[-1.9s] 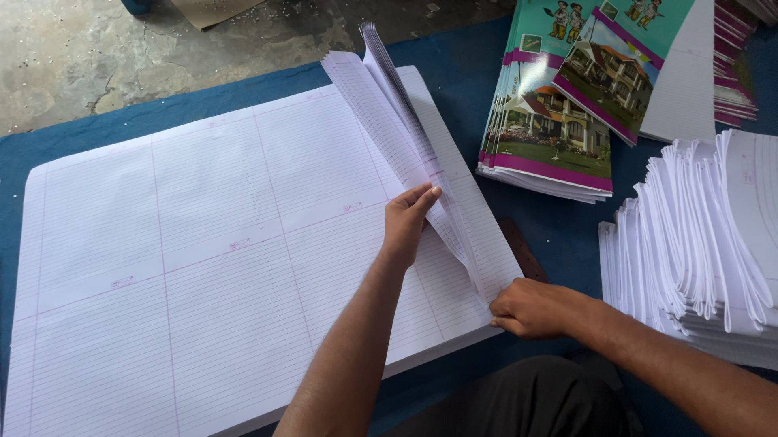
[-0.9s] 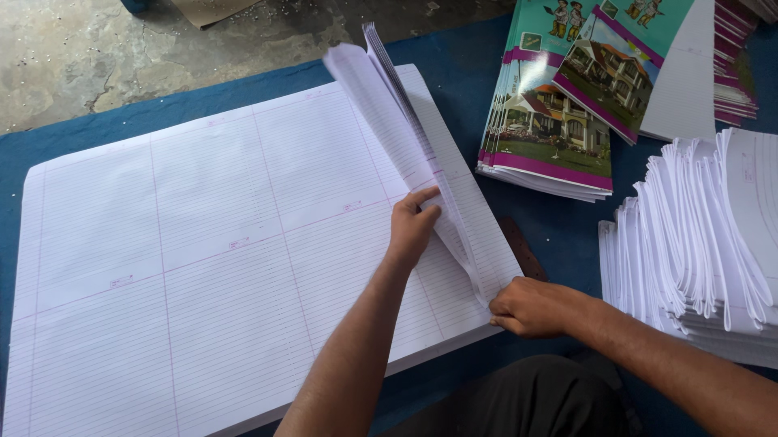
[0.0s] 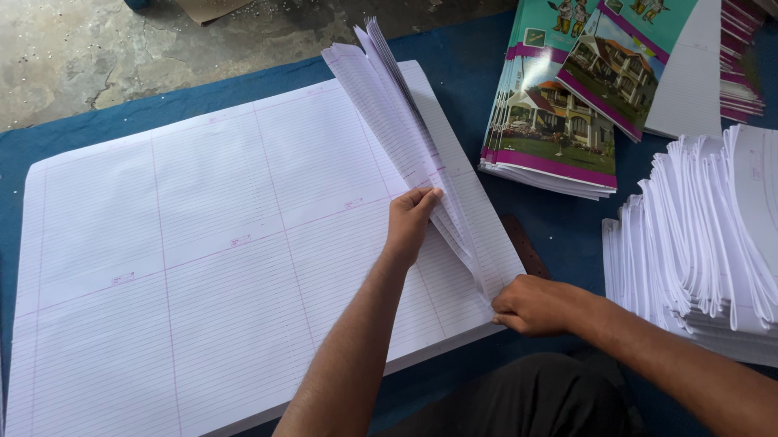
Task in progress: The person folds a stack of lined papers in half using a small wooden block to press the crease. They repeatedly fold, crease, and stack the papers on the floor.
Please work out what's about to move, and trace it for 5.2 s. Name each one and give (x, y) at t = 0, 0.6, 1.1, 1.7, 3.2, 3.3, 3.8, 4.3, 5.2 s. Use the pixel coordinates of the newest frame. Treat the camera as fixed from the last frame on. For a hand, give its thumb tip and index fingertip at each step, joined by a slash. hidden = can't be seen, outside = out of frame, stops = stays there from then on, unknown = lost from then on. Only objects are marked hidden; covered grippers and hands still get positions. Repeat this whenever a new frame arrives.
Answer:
bunch of large lined paper sheets: (277, 239) (283, 237) (283, 237) (285, 237) (260, 253) (243, 259) (189, 279) (163, 289) (155, 290)
left hand: (438, 191)/(445, 195) (438, 189)/(443, 200) (439, 188)/(428, 170) (427, 185)/(421, 177) (230, 255)/(229, 262) (210, 269)/(208, 273) (87, 308)/(83, 309) (37, 327)/(32, 330) (27, 330)/(27, 331)
right hand: (495, 325)/(516, 330) (471, 253)/(502, 255) (445, 187)/(455, 183) (495, 205)/(495, 212) (324, 246)/(339, 202) (314, 253)/(332, 204) (262, 275)/(279, 217) (240, 283)/(257, 227) (240, 251)/(264, 209)

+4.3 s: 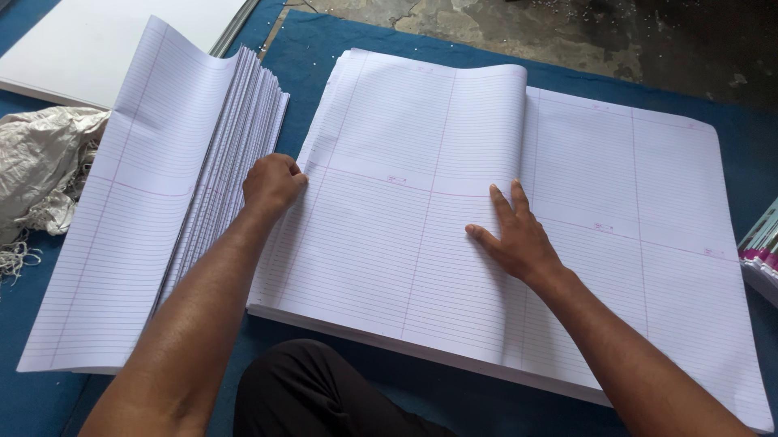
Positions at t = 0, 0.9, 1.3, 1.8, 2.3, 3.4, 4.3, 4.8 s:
left hand: (305, 179)/(297, 180) (299, 178)/(295, 179) (294, 176)/(293, 178) (295, 175)/(294, 177) (394, 191)/(391, 176) (423, 239)/(437, 177) (432, 240)/(432, 179) (432, 241)/(431, 179)
right hand: (468, 229)/(497, 189) (490, 203)/(512, 178) (484, 206)/(508, 180) (473, 210)/(504, 177) (471, 213)/(500, 176) (634, 259)/(638, 254) (718, 359)/(729, 363) (728, 366)/(740, 369)

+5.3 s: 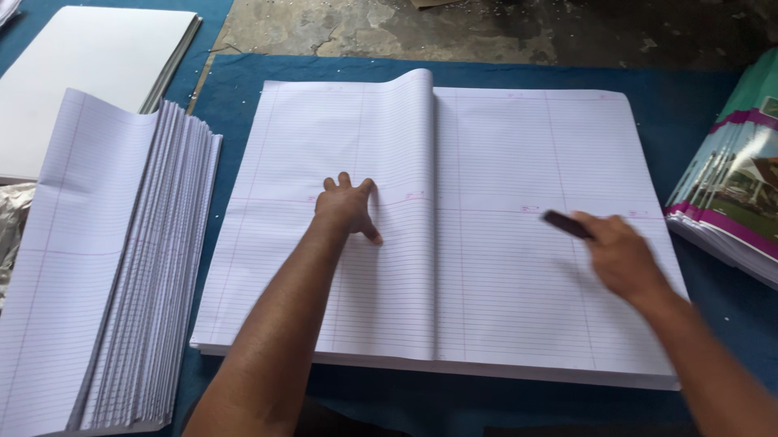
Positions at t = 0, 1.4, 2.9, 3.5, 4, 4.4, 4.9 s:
small dark wooden block: (586, 234) (449, 174) (444, 124) (434, 201) (435, 254) (437, 299) (452, 340)
left hand: (379, 247)/(369, 185) (379, 247)/(371, 189) (379, 247)/(372, 191) (380, 252)/(368, 192) (377, 245)/(356, 214) stops
right hand: (588, 237)/(574, 210) (453, 179)/(438, 159) (444, 133)/(439, 108) (439, 207)/(424, 183) (436, 260)/(418, 237) (441, 303)/(414, 285) (457, 339)/(425, 327)

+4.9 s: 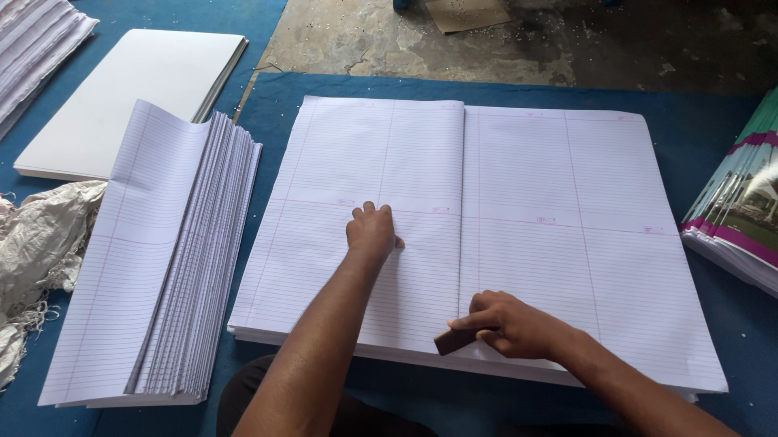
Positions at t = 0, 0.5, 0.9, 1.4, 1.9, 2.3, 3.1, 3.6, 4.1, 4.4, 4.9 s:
bunch of large lined paper sheets: (366, 212) (366, 214) (366, 215) (363, 212) (370, 216) (400, 216) (425, 214) (419, 219) (407, 217) stops
small dark wooden block: (474, 334) (503, 263) (561, 253) (570, 257) stops
left hand: (402, 245)/(385, 221) (403, 245)/(385, 222) (403, 246)/(385, 222) (400, 245)/(382, 218) (320, 221)/(308, 210) (322, 230)/(298, 221) (349, 226)/(349, 222) (350, 227)/(350, 222) (363, 226)/(352, 221) stops
right hand: (478, 337)/(447, 325) (504, 272)/(495, 247) (556, 254)/(558, 235) (468, 230)/(482, 220) (459, 213)/(460, 227) (492, 208)/(494, 221) (485, 199)/(482, 197) (446, 229)/(469, 191) (405, 234)/(429, 195) (397, 233)/(419, 195) (424, 215)/(433, 193)

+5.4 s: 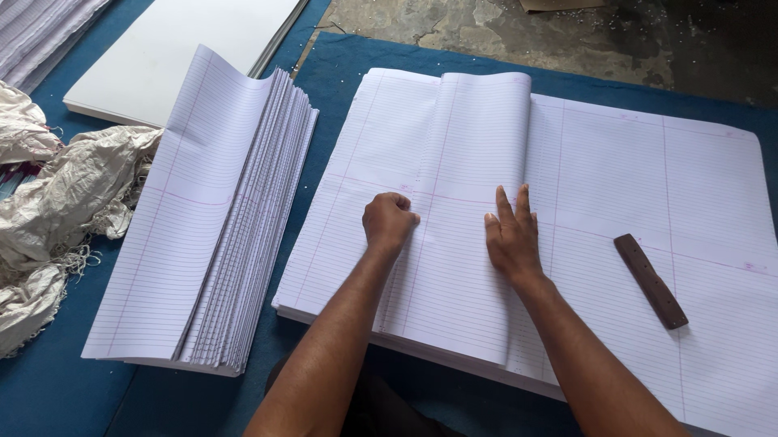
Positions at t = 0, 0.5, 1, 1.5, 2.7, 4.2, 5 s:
small dark wooden block: (650, 282) (650, 282) (650, 282) (650, 282) (619, 258) (527, 188) (529, 116)
left hand: (419, 218)/(409, 209) (416, 217)/(409, 207) (414, 214)/(410, 207) (426, 207)/(428, 215) (438, 234)/(462, 189) (455, 247)/(470, 176) (455, 244)/(468, 174)
right hand: (489, 214)/(502, 187) (485, 216)/(498, 189) (483, 219)/(497, 191) (490, 215)/(506, 189) (606, 266)/(612, 261) (519, 196)/(519, 171) (521, 122)/(530, 100)

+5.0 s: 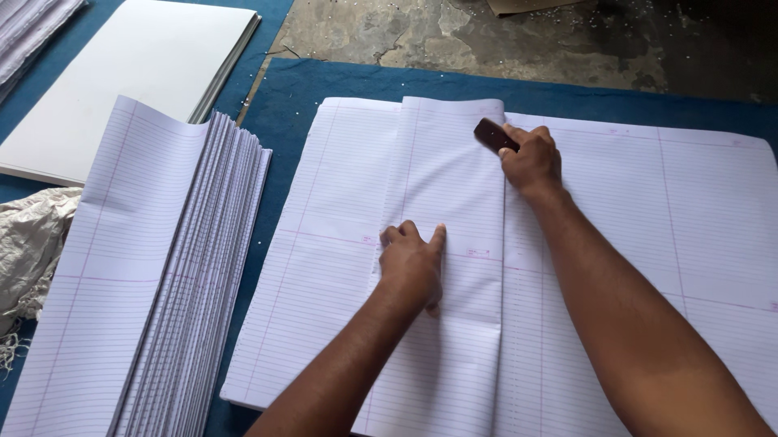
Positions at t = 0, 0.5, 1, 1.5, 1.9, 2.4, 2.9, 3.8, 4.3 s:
small dark wooden block: (508, 147) (513, 119) (518, 136) (518, 193) (515, 236) (513, 292) (510, 354) outside (599, 376)
left hand: (431, 316)/(441, 224) (428, 311)/(439, 222) (429, 314)/(440, 225) (432, 317)/(428, 230) (434, 318)/(418, 251) (425, 342)/(421, 249) (420, 336)/(413, 257) (421, 337)/(412, 264) (422, 338)/(411, 270)
right hand: (501, 152)/(508, 124) (506, 124)/(519, 103) (510, 142)/(519, 118) (508, 198)/(507, 169) (504, 237)/(499, 206) (504, 292)/(492, 260) (500, 351)/(488, 318) outside/(485, 426) (586, 378)/(577, 341)

